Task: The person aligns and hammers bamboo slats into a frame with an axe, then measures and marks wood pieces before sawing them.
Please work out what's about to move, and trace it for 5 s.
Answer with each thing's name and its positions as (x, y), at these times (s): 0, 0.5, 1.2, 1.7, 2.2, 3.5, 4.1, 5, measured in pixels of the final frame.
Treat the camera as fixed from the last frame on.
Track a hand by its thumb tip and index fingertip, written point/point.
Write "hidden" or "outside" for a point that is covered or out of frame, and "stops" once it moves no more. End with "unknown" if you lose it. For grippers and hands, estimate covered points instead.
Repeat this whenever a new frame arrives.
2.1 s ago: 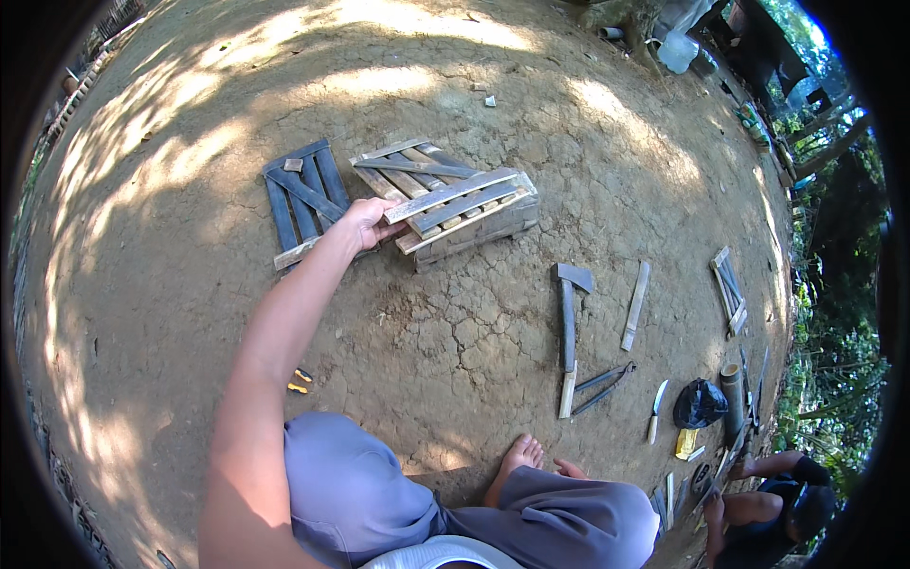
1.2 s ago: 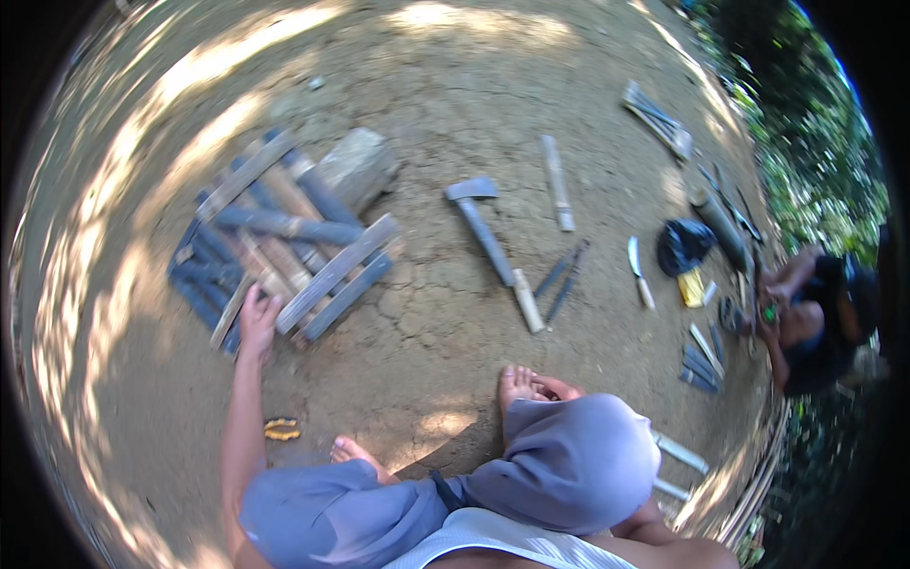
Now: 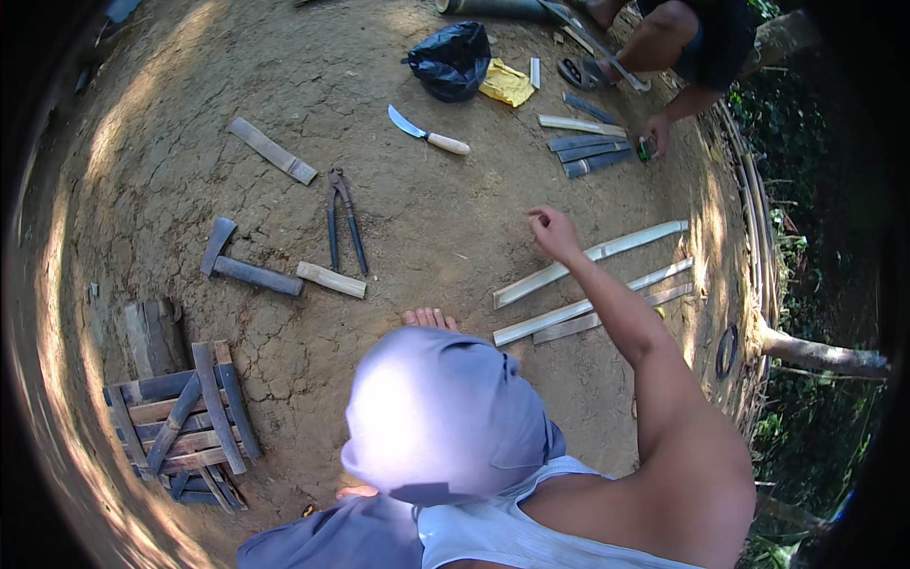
green and black tape measure: (643, 148) (636, 150) (650, 170) (208, 475) (252, 494) (228, 479) (256, 499) (342, 429)
left hand: (258, 511)/(261, 515) (226, 480)/(229, 490) outside (264, 458)/(233, 435) (257, 448)/(266, 422) (341, 479)/(347, 464) (308, 458)/(313, 456) (340, 445)/(335, 437)
right hand: (530, 221)/(529, 217) (642, 148)/(666, 152) (643, 160)/(649, 167) (231, 403)/(181, 350) (296, 448)/(253, 404) (258, 422)/(266, 411) (327, 468)/(307, 434) (370, 395)/(378, 389)

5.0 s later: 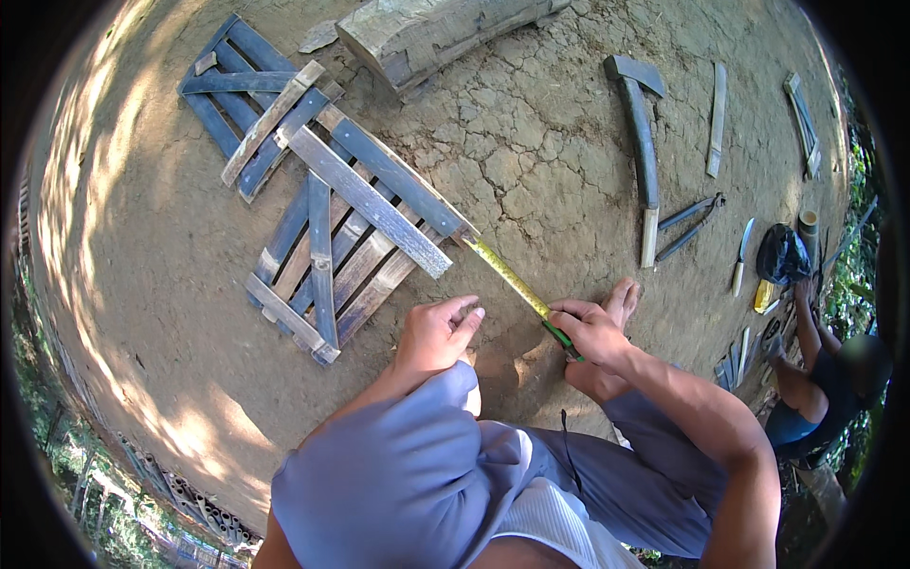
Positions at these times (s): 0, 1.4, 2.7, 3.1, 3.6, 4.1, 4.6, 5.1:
large brown and gray bamboo slat frame: (346, 239) (346, 239) (348, 242) (312, 241) (243, 282) (258, 275) (269, 267) (269, 269)
green and black tape measure: (564, 336) (559, 330) (568, 348) (573, 365) (537, 326) (610, 217) (591, 215) (584, 204)
left hand: (480, 310)/(471, 292) (488, 258)/(497, 262) (431, 244)/(438, 190) (380, 255)/(357, 190) (248, 283)/(180, 262) (282, 257)/(211, 237) (284, 226)/(227, 227) (276, 215)/(224, 231)
right hand: (553, 315)/(545, 312) (543, 307)/(534, 307) (559, 314)/(543, 323) (560, 333)/(533, 347) (513, 305)/(489, 302) (582, 218)/(569, 190) (564, 210)/(561, 189) (560, 196)/(554, 176)

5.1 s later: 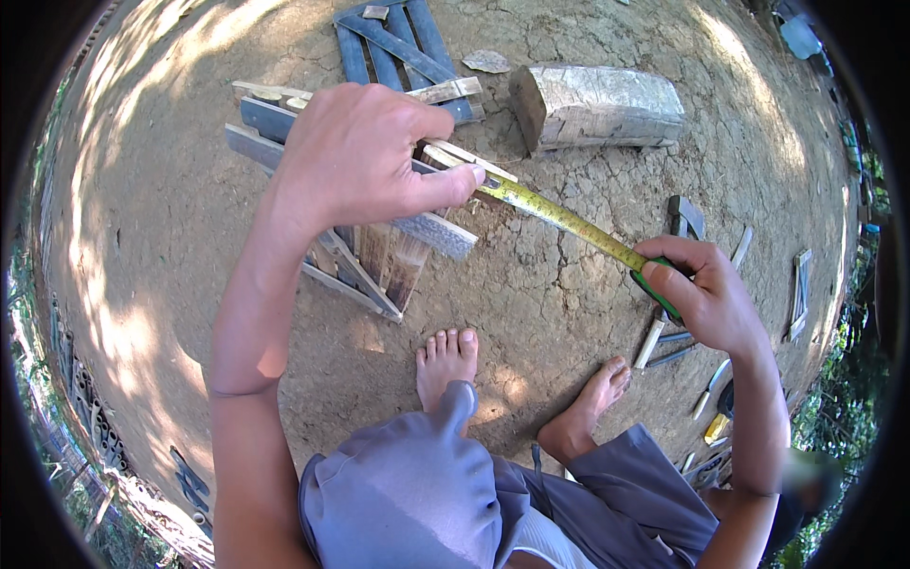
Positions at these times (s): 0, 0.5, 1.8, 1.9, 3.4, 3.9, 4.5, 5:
large brown and gray bamboo slat frame: (363, 220) (370, 219) (369, 206) (366, 206) (464, 101) (470, 128) (465, 121) (465, 129)
green and black tape measure: (658, 284) (656, 271) (635, 285) (634, 284) (657, 305) (611, 338) (624, 319) (621, 309)
left hand: (469, 178)/(390, 157) (456, 179)/(399, 153) (441, 191)/(427, 117) (441, 190)/(426, 119) (330, 122)/(361, 133) (365, 161)/(389, 168) (461, 213)/(471, 216) (461, 218)/(474, 217)
right hand: (651, 273)/(641, 261) (644, 260)/(635, 250) (625, 272)/(618, 260) (625, 271)/(618, 260) (653, 283)/(639, 277) (604, 324)/(597, 316) (613, 303)/(611, 298) (611, 293)/(611, 292)

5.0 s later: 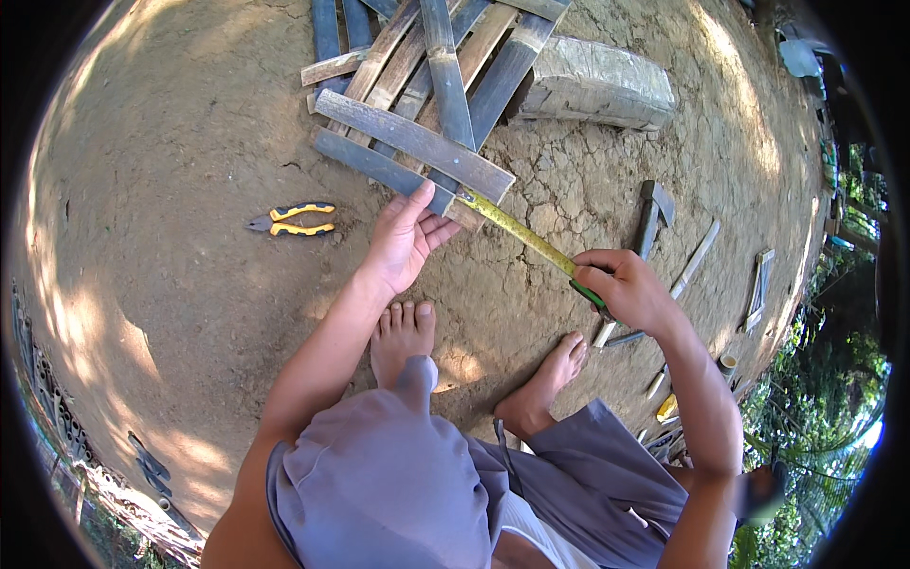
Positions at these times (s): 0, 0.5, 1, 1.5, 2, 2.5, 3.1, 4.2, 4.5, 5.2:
large brown and gray bamboo slat frame: (438, 88) (437, 91) (437, 91) (438, 91) (438, 88) (437, 89) (435, 87) (442, 76) (448, 70) (459, 57)
green and black tape measure: (590, 292) (588, 289) (585, 288) (629, 268) (619, 250) (619, 240) (619, 232) (625, 231) (674, 300) (615, 415)
left hand: (425, 184)/(438, 183) (451, 210)/(449, 194) (466, 213)/(462, 199) (448, 194)/(454, 192) (441, 198)/(446, 194) (440, 200)/(447, 196) (440, 218)/(446, 227) (481, 176)/(466, 161) (488, 176)/(478, 158) (478, 164)/(458, 154)
right hand: (582, 275)/(580, 272) (582, 271)/(580, 266) (583, 274)/(581, 269) (623, 248)/(618, 246) (612, 233)/(608, 229) (614, 235)/(610, 234) (609, 238)/(605, 237) (611, 242)/(609, 240) (661, 304)/(656, 300) (624, 402)/(617, 399)

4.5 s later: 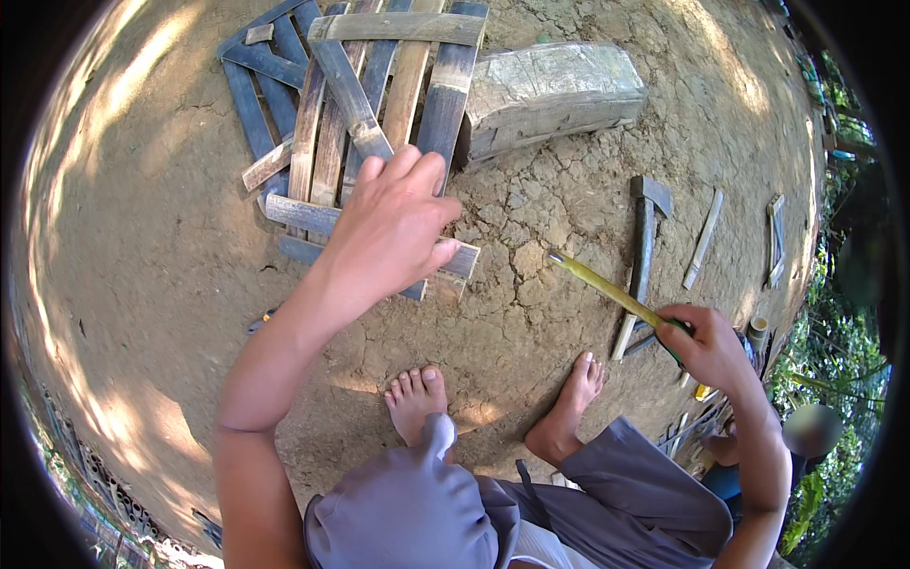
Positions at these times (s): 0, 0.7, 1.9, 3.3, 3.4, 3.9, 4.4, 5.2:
large brown and gray bamboo slat frame: (377, 142) (382, 127) (365, 178) (357, 175) (375, 165) (491, 45) (485, 71) (507, 57)
green and black tape measure: (674, 339) (644, 415) (654, 429) stops
left hand: (452, 248)/(437, 230) (439, 236)/(418, 227) (457, 235)/(427, 232) (280, 122)/(291, 141) (285, 106)/(300, 122) outside/(394, 12) (386, 26)/(391, 41) (592, 88)/(538, 26)
right hand: (666, 330)/(662, 320) (656, 399)/(649, 397) (666, 312)/(662, 274) (487, 231)/(483, 235) (515, 228)/(509, 230) (628, 92)/(625, 92) (606, 81)/(607, 81) (592, 87)/(593, 88)

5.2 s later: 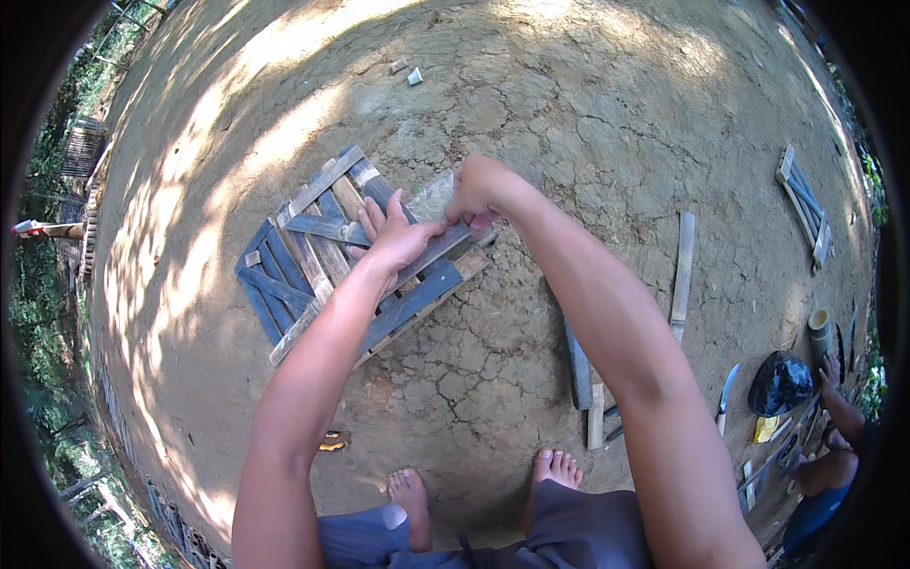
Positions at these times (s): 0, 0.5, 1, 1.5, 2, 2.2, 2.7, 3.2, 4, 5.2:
large brown and gray bamboo slat frame: (367, 249) (369, 243) (360, 246) (359, 250) (366, 248) (358, 249) (362, 249) (357, 251) (348, 251) (363, 247)
left hand: (445, 228)/(394, 193) (445, 221)/(391, 182) (439, 218)/(387, 182) (450, 225)/(391, 184) (448, 228)/(398, 182) (443, 228)/(393, 184) (433, 227)/(391, 188) (417, 214)/(387, 183) (411, 207)/(394, 183) (428, 212)/(400, 182)
right hand: (450, 223)/(459, 218) (451, 218)/(464, 213) (611, 289)/(609, 279) (452, 220)/(471, 216) (458, 224)/(472, 218) (477, 251)/(483, 241) (686, 336)/(686, 321) (766, 395)/(763, 390) (676, 414)/(694, 407) (683, 413)/(699, 404)

